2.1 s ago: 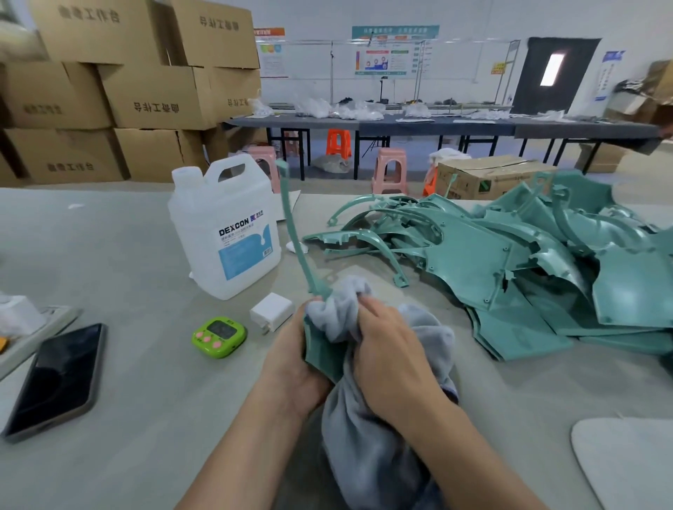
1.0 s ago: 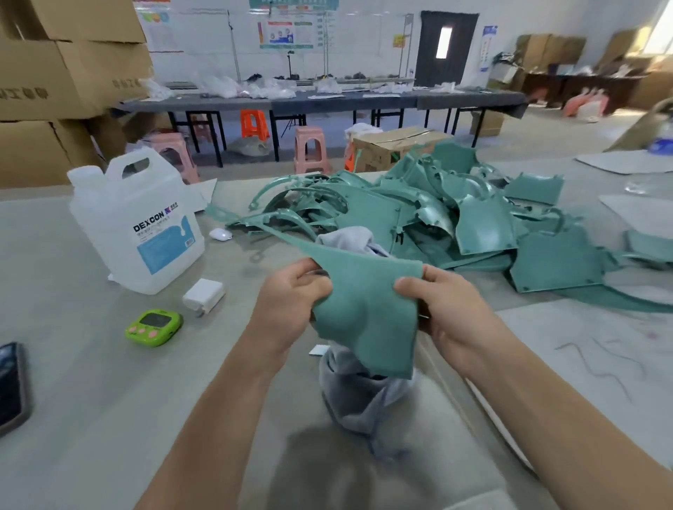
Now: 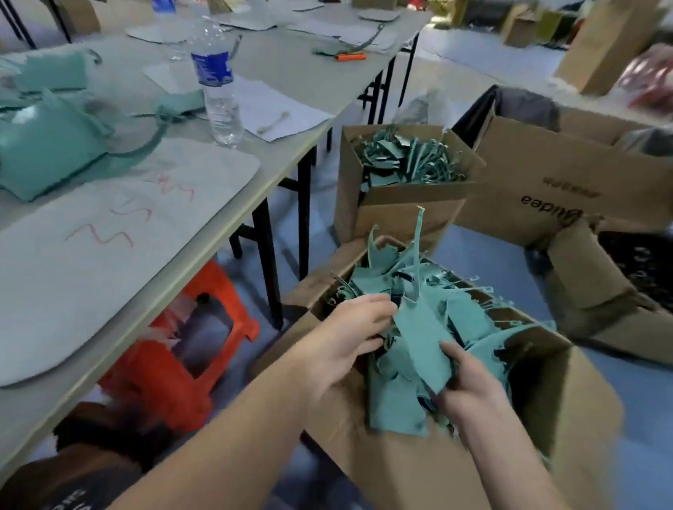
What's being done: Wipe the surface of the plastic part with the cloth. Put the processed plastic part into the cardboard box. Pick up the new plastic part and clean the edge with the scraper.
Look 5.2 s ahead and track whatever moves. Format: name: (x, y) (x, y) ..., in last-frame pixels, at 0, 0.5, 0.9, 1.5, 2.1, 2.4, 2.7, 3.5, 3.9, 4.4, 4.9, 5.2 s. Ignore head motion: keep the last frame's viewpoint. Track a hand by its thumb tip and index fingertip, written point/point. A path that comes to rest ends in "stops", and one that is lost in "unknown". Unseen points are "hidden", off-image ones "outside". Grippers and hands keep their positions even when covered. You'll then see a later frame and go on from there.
green plastic part with curved arm: (423, 334) (479, 349) (510, 385) hidden hidden hidden hidden hidden hidden hidden hidden hidden
left hand: (396, 308)/(391, 299) (478, 353)/(463, 339) (489, 384)/(479, 347) (196, 209)/(220, 231) outside outside outside unknown
right hand: (433, 339)/(415, 339) (478, 364)/(466, 361) (491, 383)/(448, 385) (191, 212)/(179, 218) outside outside outside outside outside outside outside outside

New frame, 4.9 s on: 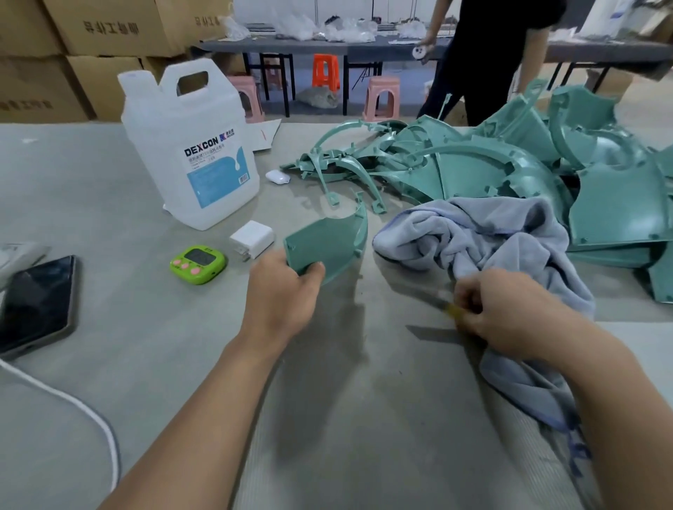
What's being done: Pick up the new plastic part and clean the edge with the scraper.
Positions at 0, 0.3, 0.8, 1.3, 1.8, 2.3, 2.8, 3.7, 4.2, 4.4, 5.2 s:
green plastic part with curved arm: (328, 242) (340, 255) (332, 256) (339, 254) (342, 250) (344, 252) (346, 256) (344, 259) (340, 251) (344, 245) (338, 262)
scraper blade with yellow handle: (447, 307) (406, 245) (368, 265) (371, 265) (387, 257) (383, 262) (406, 250) (400, 252) (432, 239) (431, 229) (421, 244)
left hand: (314, 264)/(318, 259) (330, 266)/(333, 259) (324, 266)/(312, 290) (331, 264)/(326, 285) (330, 264)/(326, 285) (333, 264)/(327, 285) (335, 262)/(337, 266) (332, 263)/(346, 253) (326, 262)/(324, 267) (337, 266)/(344, 236) (323, 273)/(343, 253)
right hand: (464, 311)/(470, 317) (401, 266)/(411, 270) (380, 279)/(399, 294) (377, 283)/(395, 295) (391, 272)/(402, 286) (386, 277)/(399, 291) (409, 263)/(420, 280) (407, 265)/(423, 280) (435, 254)/(445, 269) (430, 247)/(434, 265) (421, 253)/(425, 264)

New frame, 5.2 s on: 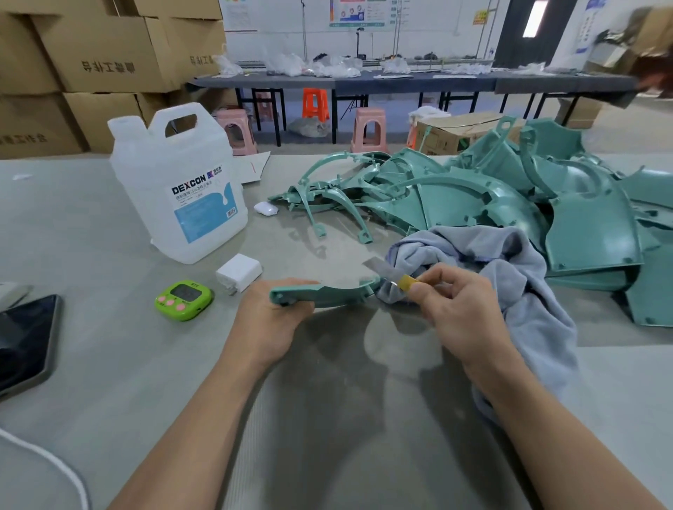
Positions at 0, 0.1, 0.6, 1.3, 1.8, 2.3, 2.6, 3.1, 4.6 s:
green plastic part with curved arm: (324, 294) (322, 297) (323, 299) (294, 283) (315, 304) (307, 310) (303, 311) (299, 312) (282, 303)
scraper blade with yellow handle: (400, 279) (398, 276) (393, 283) (399, 267) (386, 286) (372, 306) (376, 318) (375, 315) (427, 293)
left hand: (309, 305)/(328, 285) (310, 307)/(329, 289) (306, 302)/(329, 292) (279, 310)/(282, 270) (288, 318)/(297, 297) (281, 318)/(286, 308) (275, 315)/(285, 308) (278, 315)/(283, 307) (258, 303)/(269, 297)
right hand: (405, 283)/(408, 294) (406, 285)/(408, 294) (403, 289)/(407, 299) (407, 278)/(413, 297) (393, 294)/(406, 311) (382, 311)/(390, 327) (381, 316)/(390, 329) (380, 319)/(390, 334) (442, 295)/(451, 308)

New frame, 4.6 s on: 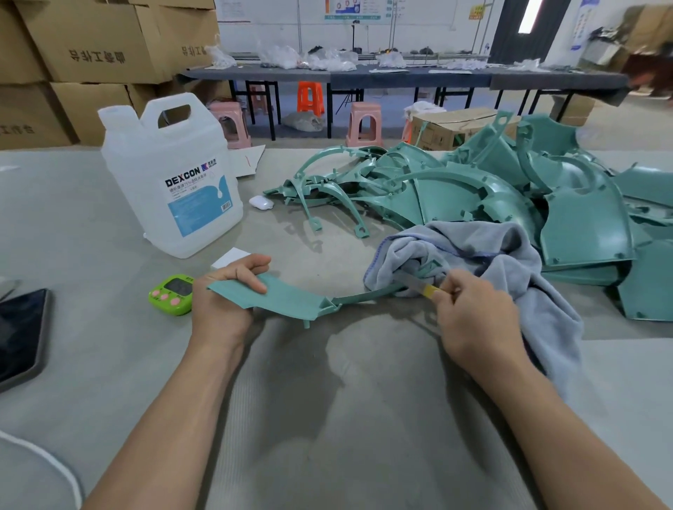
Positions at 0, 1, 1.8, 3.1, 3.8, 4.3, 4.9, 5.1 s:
green plastic part with curved arm: (279, 298) (257, 299) (260, 301) (252, 278) (295, 282) (303, 274) (310, 275) (310, 274)
scraper blade with yellow handle: (424, 288) (394, 302) (388, 301) (419, 255) (442, 255) (350, 298) (321, 319) (348, 289)
left hand: (254, 297)/(266, 292) (225, 295)/(239, 284) (232, 294)/(247, 284) (229, 291)/(237, 261) (269, 268)/(284, 267) (280, 267)/(295, 268) (289, 276)/(299, 279) (289, 276)/(297, 280)
right hand: (439, 290)/(447, 303) (400, 307)/(411, 320) (395, 299)/(403, 316) (425, 268)/(421, 278) (435, 264)/(424, 267) (363, 305)/(362, 316) (334, 323)/(341, 329) (361, 296)/(368, 306)

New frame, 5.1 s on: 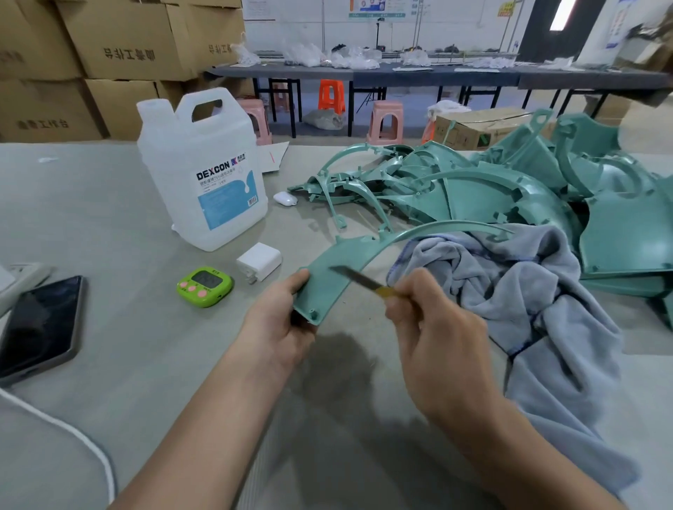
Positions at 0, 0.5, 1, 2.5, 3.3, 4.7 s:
green plastic part with curved arm: (336, 271) (338, 275) (340, 270) (329, 273) (337, 278) (359, 273)
scraper blade with yellow handle: (379, 288) (454, 254) (434, 257) (474, 252) (387, 284) (452, 257)
left hand: (314, 273)/(323, 277) (310, 269)/(322, 269) (315, 272)/(325, 278) (305, 265)/(316, 266) (318, 272)/(329, 276) (330, 274)/(338, 271)
right hand: (391, 296)/(399, 307) (459, 267)/(458, 284) (449, 266)/(448, 285) (477, 266)/(476, 283) (398, 295)/(411, 311) (457, 270)/(450, 278)

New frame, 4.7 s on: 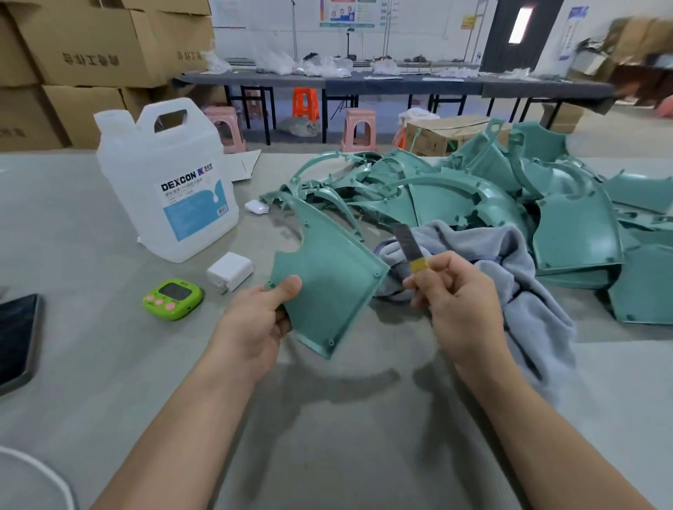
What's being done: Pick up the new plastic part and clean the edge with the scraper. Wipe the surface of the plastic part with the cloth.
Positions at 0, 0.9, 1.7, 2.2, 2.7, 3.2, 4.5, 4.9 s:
grey-blue cloth: (510, 289) (510, 289) (510, 289) (510, 289) (510, 289) (510, 289) (510, 289) (517, 262)
green plastic part with curved arm: (328, 279) (312, 271) (304, 266) (312, 270) (319, 275) (312, 276) (312, 233) (301, 269)
scraper blade with yellow handle: (415, 260) (355, 316) (342, 360) (391, 282) (337, 331) (365, 301) (363, 363) (363, 363)
left hand: (299, 281)/(307, 277) (285, 275)/(291, 274) (279, 272)/(282, 269) (284, 276)/(290, 273) (290, 278)/(294, 276) (284, 277)/(290, 273) (317, 274)/(322, 254) (303, 295)/(302, 261)
right hand: (420, 271)/(414, 279) (364, 321)/(372, 327) (354, 359)/(355, 361) (390, 296)/(396, 305) (347, 339)/(354, 345) (374, 312)/(381, 323) (397, 271)/(405, 237) (434, 222)/(427, 234)

